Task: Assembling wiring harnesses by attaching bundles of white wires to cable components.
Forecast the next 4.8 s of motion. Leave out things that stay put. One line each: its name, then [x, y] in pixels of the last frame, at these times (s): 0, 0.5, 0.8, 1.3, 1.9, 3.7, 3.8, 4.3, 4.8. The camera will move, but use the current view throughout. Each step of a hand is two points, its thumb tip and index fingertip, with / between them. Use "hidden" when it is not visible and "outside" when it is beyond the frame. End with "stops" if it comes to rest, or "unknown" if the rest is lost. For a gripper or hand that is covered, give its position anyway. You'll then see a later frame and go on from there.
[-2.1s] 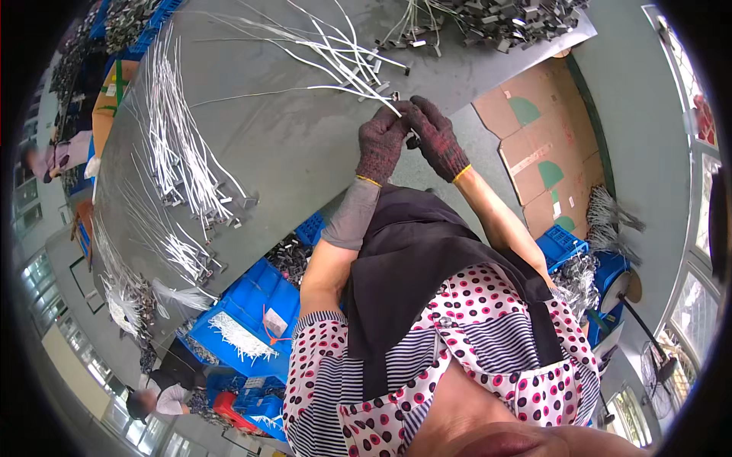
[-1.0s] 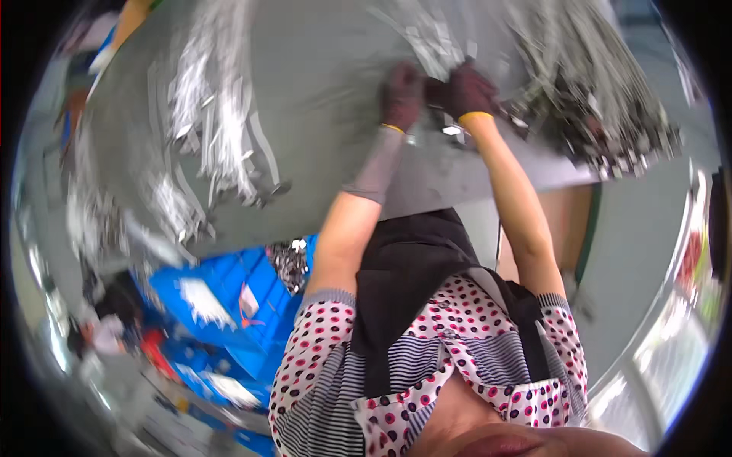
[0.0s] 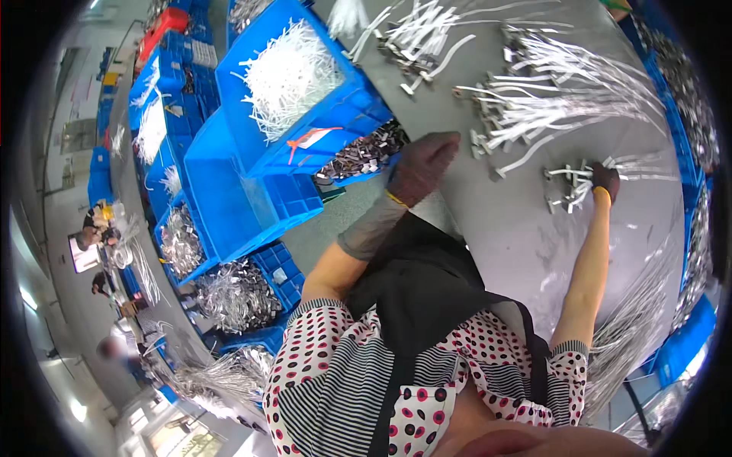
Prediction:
bundle of white sleeves: hidden hidden hidden hidden [301, 110] [324, 42] [315, 51] [305, 76] [254, 94]
bunch of white-sleeved wires with metal ends: [595, 181] [606, 163] stops
left hand: [454, 153]/[456, 141] [262, 110]/[261, 106] [286, 113]/[279, 101] [329, 135]/[334, 122] [304, 127]/[298, 127] [300, 112]/[284, 113] [275, 89]/[237, 81] [315, 99]/[303, 91] [272, 96]/[275, 98]
right hand: [596, 164]/[604, 172] [442, 39]/[442, 27] [348, 66]/[337, 62] [341, 68]/[336, 61] [327, 78]/[326, 68] [311, 36]/[313, 38] [305, 48]/[304, 51] [294, 64]/[293, 51] [299, 45]/[298, 50]

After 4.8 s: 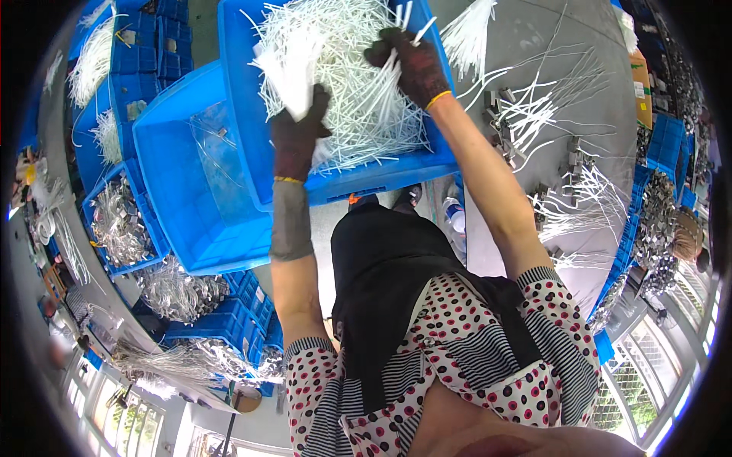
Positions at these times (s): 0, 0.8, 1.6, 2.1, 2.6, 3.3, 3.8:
bundle of white sleeves: [293, 74] [348, 67] [393, 100] [394, 104] [266, 98] [428, 87] [466, 275]
left hand: [327, 97]/[321, 92] [364, 84]/[359, 71] [402, 141]/[416, 145] [400, 151]/[409, 147] [313, 104]/[321, 101] [458, 128]/[463, 96] [440, 298]/[448, 295]
right hand: [391, 35]/[380, 36] [390, 75]/[369, 80] [380, 106]/[366, 82] [403, 50]/[389, 51] [436, 31]/[428, 34] [484, 134]/[486, 124] [505, 301]/[506, 296]

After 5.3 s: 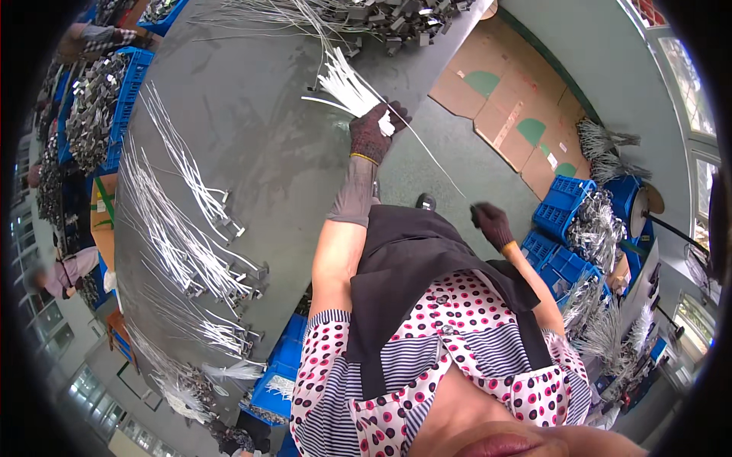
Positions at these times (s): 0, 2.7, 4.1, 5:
bundle of white sleeves: [352, 91] [280, 133] [317, 100] [291, 95]
wire with metal end piece: [395, 114] [356, 158] [221, 135] [221, 135]
wire with metal end piece: hidden hidden [348, 48] [388, 125]
left hand: [385, 106]/[387, 101] [323, 131]/[325, 129] [353, 118]/[353, 115] [326, 86]/[330, 83]
right hand: [475, 208]/[472, 210] [415, 192]/[404, 184] [393, 100]/[388, 98] [489, 236]/[491, 237]

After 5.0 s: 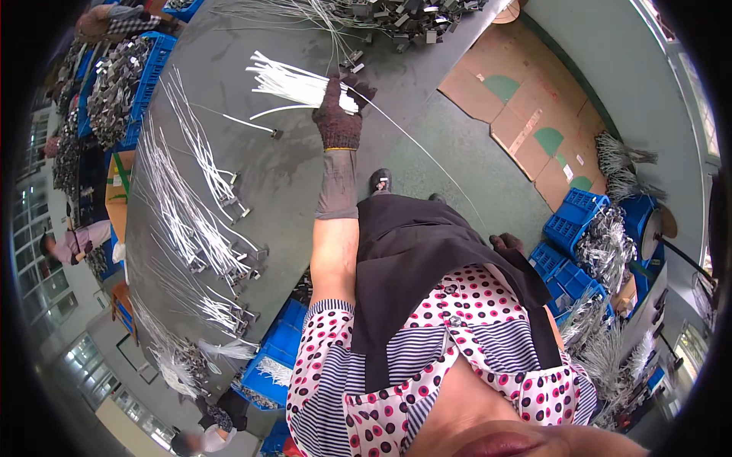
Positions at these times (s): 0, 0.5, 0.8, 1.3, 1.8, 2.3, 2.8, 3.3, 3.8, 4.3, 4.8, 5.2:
bundle of white sleeves: [300, 86] [254, 116] [276, 112] [294, 87] [269, 104] [356, 82] [292, 85] [271, 105] [271, 115] [256, 108] [290, 90] [284, 96]
wire with metal end piece: [389, 119] [352, 130] [318, 116] [269, 76] [241, 97] [254, 103] stops
wire with metal end piece: hidden hidden hidden hidden [340, 23] [390, 109] [396, 134] [345, 126] [329, 130] [267, 109] [253, 88] [259, 96]
left hand: [332, 79]/[338, 76] [283, 101]/[285, 98] [310, 108]/[313, 106] [340, 112]/[333, 106] [295, 123]/[294, 129] [385, 97]/[388, 96] [337, 91]/[325, 78] [308, 105]/[311, 102] [302, 111]/[306, 112] [299, 107]/[308, 103] [313, 112]/[313, 114] [312, 111]/[314, 115]
right hand: [494, 242]/[496, 243] [482, 223]/[488, 225] [443, 177]/[447, 177] [319, 77]/[334, 75] [370, 47]/[370, 37] [464, 220]/[460, 226] [491, 248]/[494, 247] [481, 209]/[483, 210] [451, 195]/[457, 196] [362, 132]/[367, 142] [340, 74]/[355, 70] [376, 89]/[388, 83]

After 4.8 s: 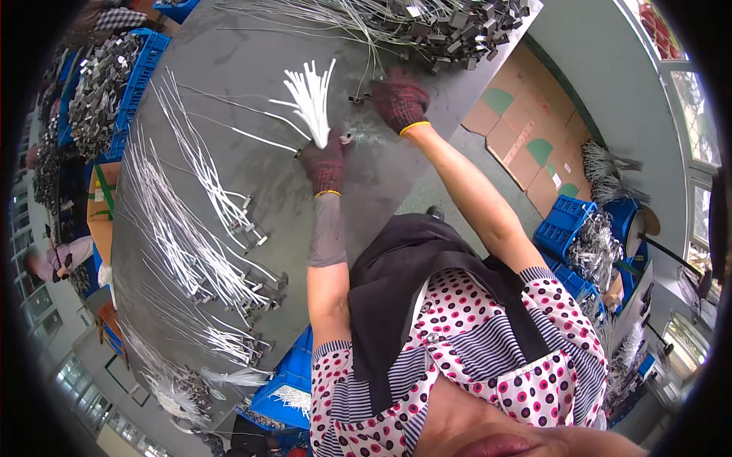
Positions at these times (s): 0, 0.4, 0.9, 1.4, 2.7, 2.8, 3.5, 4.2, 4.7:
bundle of white sleeves: [313, 105] [306, 112] [372, 98] [375, 97] [367, 134] [359, 132] [293, 123] [315, 119] [300, 112]
wire with metal end piece: [277, 102] [283, 111] [291, 122] [291, 122] [291, 122] [291, 122] hidden hidden hidden
wire with metal end piece: [372, 46] [378, 58] [398, 103] [446, 151] [351, 96] [346, 93] [324, 130] [284, 104] [275, 86]
left hand: [340, 132]/[337, 133] [338, 130]/[337, 134] [403, 106]/[405, 107] [404, 106]/[412, 107] [395, 146]/[395, 142] [395, 147]/[395, 142] [331, 126]/[333, 124] [357, 140]/[354, 136] [334, 134]/[331, 136]
right hand: [368, 91]/[381, 87] [403, 109]/[412, 103] [450, 187]/[447, 188] [497, 277]/[499, 276] [447, 178]/[455, 189] [435, 169]/[444, 181] [440, 186]/[447, 200] [347, 112]/[345, 137] [419, 115]/[420, 105]

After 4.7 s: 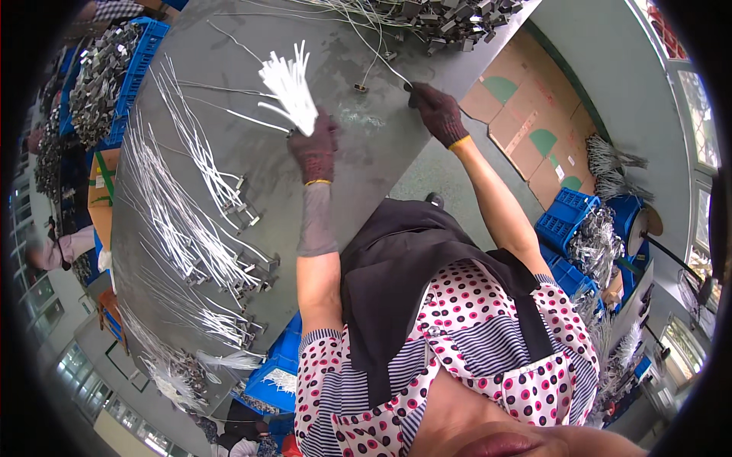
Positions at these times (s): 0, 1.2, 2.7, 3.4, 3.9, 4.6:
bundle of white sleeves: [293, 94] [325, 88] [295, 86] [306, 86] [280, 115] [338, 112]
wire with metal end piece: [368, 46] [410, 135] [263, 97] stops
wire with metal end piece: hidden hidden [341, 47] [404, 137] [375, 135] [319, 75]
left hand: [327, 115]/[324, 117] [362, 94]/[366, 94] [334, 100]/[333, 101] [343, 78]/[350, 79] [320, 105]/[324, 99] [378, 128]/[384, 125]
right hand: [414, 96]/[415, 87] [499, 230]/[497, 235] [385, 94]/[382, 89] [494, 248]/[494, 245] [493, 217]/[494, 221] [416, 151]/[420, 166]

